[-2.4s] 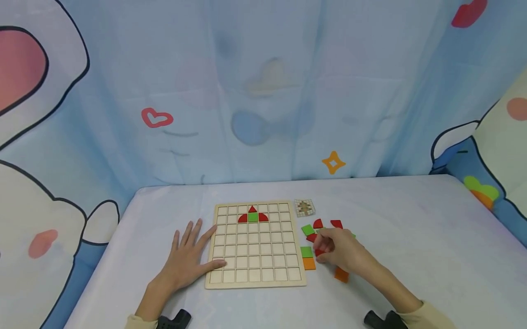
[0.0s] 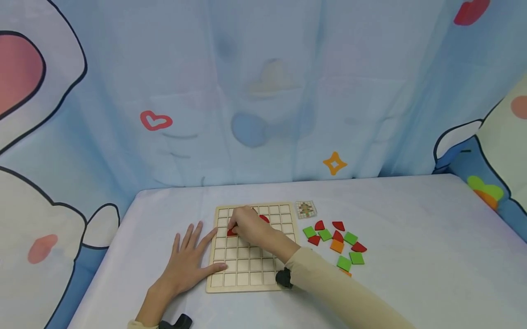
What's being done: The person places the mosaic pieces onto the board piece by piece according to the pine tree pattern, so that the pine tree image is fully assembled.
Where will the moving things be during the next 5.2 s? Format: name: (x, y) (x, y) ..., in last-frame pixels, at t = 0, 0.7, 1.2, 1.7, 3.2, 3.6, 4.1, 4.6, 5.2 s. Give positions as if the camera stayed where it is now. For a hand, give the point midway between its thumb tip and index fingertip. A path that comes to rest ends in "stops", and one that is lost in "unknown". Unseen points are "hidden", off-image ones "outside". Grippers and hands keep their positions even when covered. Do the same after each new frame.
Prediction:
right hand: (246, 228) (246, 231) (248, 230) (247, 231) (325, 255) (351, 265) stops

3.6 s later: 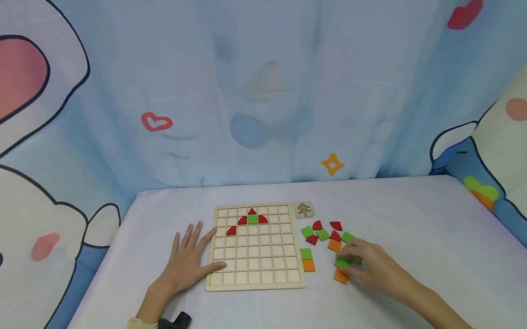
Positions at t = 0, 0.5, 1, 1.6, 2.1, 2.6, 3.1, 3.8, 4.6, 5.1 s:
green square piece: (342, 262) (340, 262) (340, 261) (340, 261) (335, 257) (287, 237) (252, 229) (241, 230) stops
right hand: (348, 264) (347, 261) (347, 260) (347, 260) (343, 256) (299, 234) (264, 225) (253, 225) stops

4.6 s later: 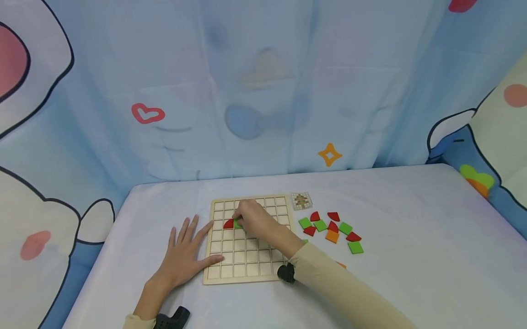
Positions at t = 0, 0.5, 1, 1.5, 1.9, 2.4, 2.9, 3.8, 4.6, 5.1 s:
orange square piece: (307, 257) (307, 257) (307, 257) (307, 257) (307, 257) (306, 257) (306, 258) (308, 256) (297, 245) (260, 221)
right hand: (251, 219) (251, 220) (252, 221) (272, 234) (313, 253) (317, 260) (315, 257) (315, 258) (305, 245) (270, 222)

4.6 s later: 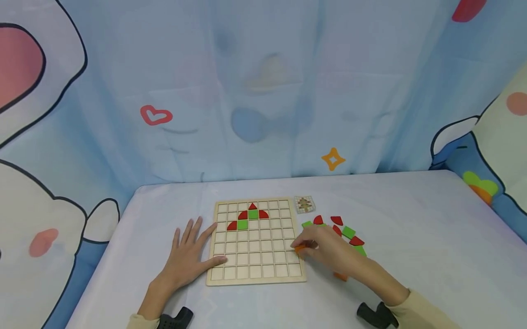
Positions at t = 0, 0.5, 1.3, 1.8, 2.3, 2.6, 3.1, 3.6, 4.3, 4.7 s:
orange square piece: (300, 248) (264, 223) (254, 224) stops
right hand: (308, 248) (274, 225) (264, 220) (265, 220) (265, 221) (266, 221) (266, 223) (291, 226) (316, 247) (314, 246)

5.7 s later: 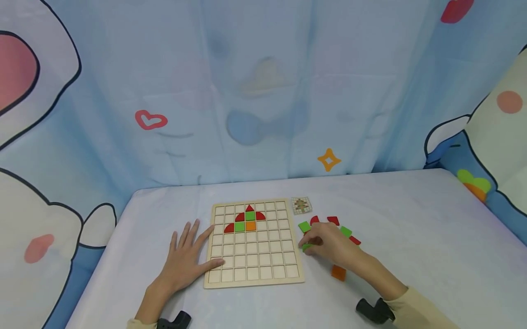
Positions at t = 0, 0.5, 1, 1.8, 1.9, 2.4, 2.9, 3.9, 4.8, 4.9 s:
green square piece: (306, 247) (291, 240) (264, 225) stops
right hand: (315, 247) (301, 238) (276, 222) (272, 222) (272, 222) (272, 223) (273, 224) (282, 223) (344, 221) (344, 220)

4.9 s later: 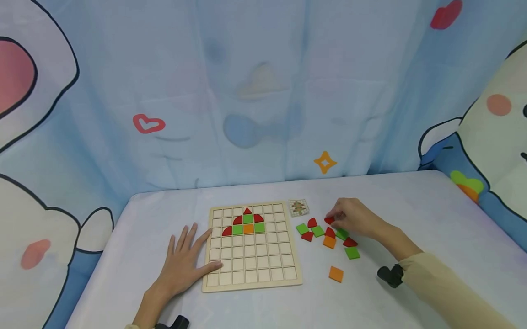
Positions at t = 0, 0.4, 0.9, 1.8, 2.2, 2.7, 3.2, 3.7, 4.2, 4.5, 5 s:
red quarter-circle piece: (329, 220) (329, 220) (329, 219) (333, 221) (313, 217) (278, 223) (271, 227) stops
right hand: (341, 222) (342, 221) (342, 220) (341, 222) (320, 220) (289, 224) (283, 222) (281, 222) stops

